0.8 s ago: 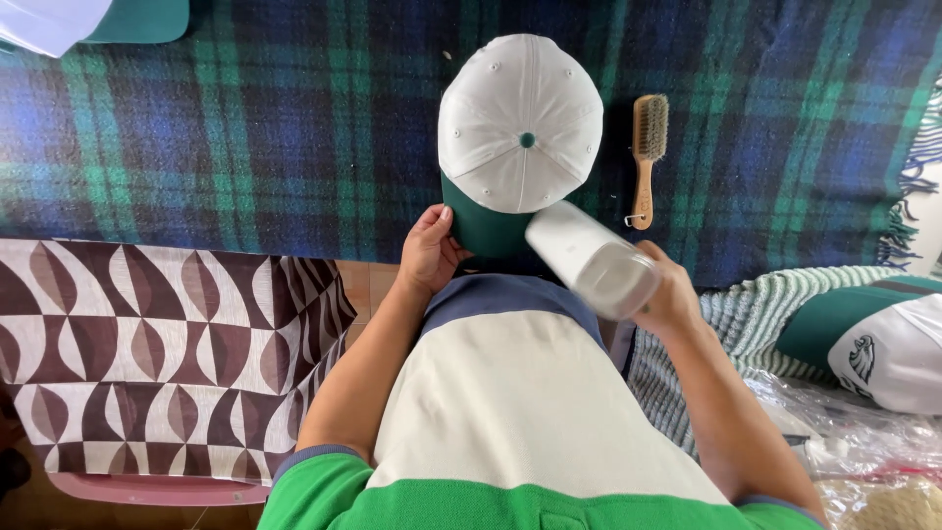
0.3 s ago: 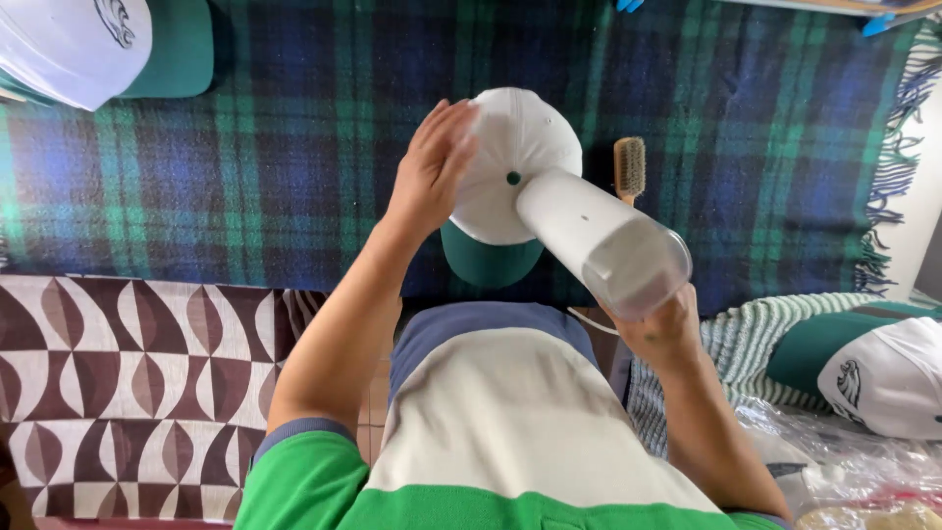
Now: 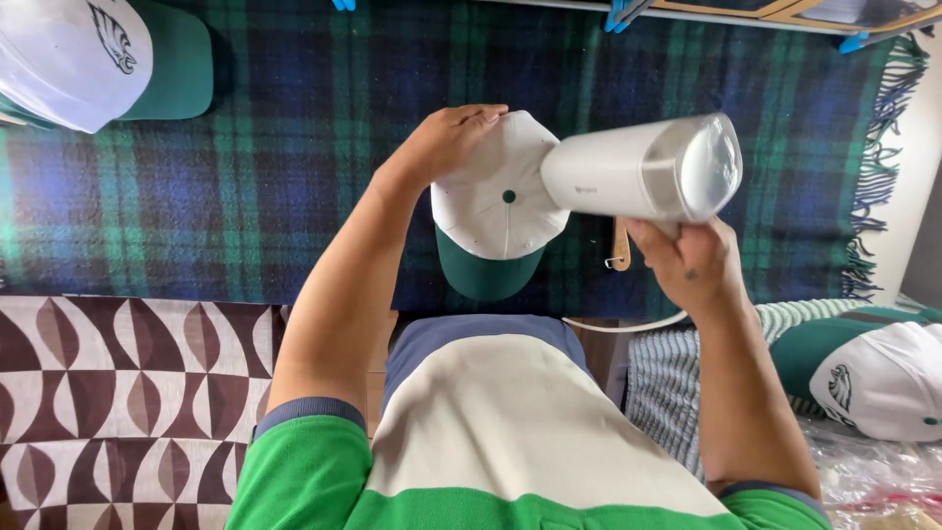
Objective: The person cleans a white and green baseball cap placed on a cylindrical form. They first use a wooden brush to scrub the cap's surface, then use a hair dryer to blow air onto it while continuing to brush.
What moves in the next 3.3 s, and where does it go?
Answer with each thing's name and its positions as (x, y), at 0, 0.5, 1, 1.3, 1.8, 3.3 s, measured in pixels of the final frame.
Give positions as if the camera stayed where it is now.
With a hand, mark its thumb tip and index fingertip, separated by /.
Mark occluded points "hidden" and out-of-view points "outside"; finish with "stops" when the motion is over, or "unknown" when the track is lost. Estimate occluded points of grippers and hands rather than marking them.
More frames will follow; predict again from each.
white handheld hair dryer: (642, 174) (602, 124) (568, 107) (587, 130) (642, 187) (603, 195)
right hand: (611, 226)/(649, 253) (582, 185)/(616, 168) (570, 178)/(602, 149) (589, 191)/(610, 164) (648, 206)/(639, 216) (596, 249)/(618, 241)

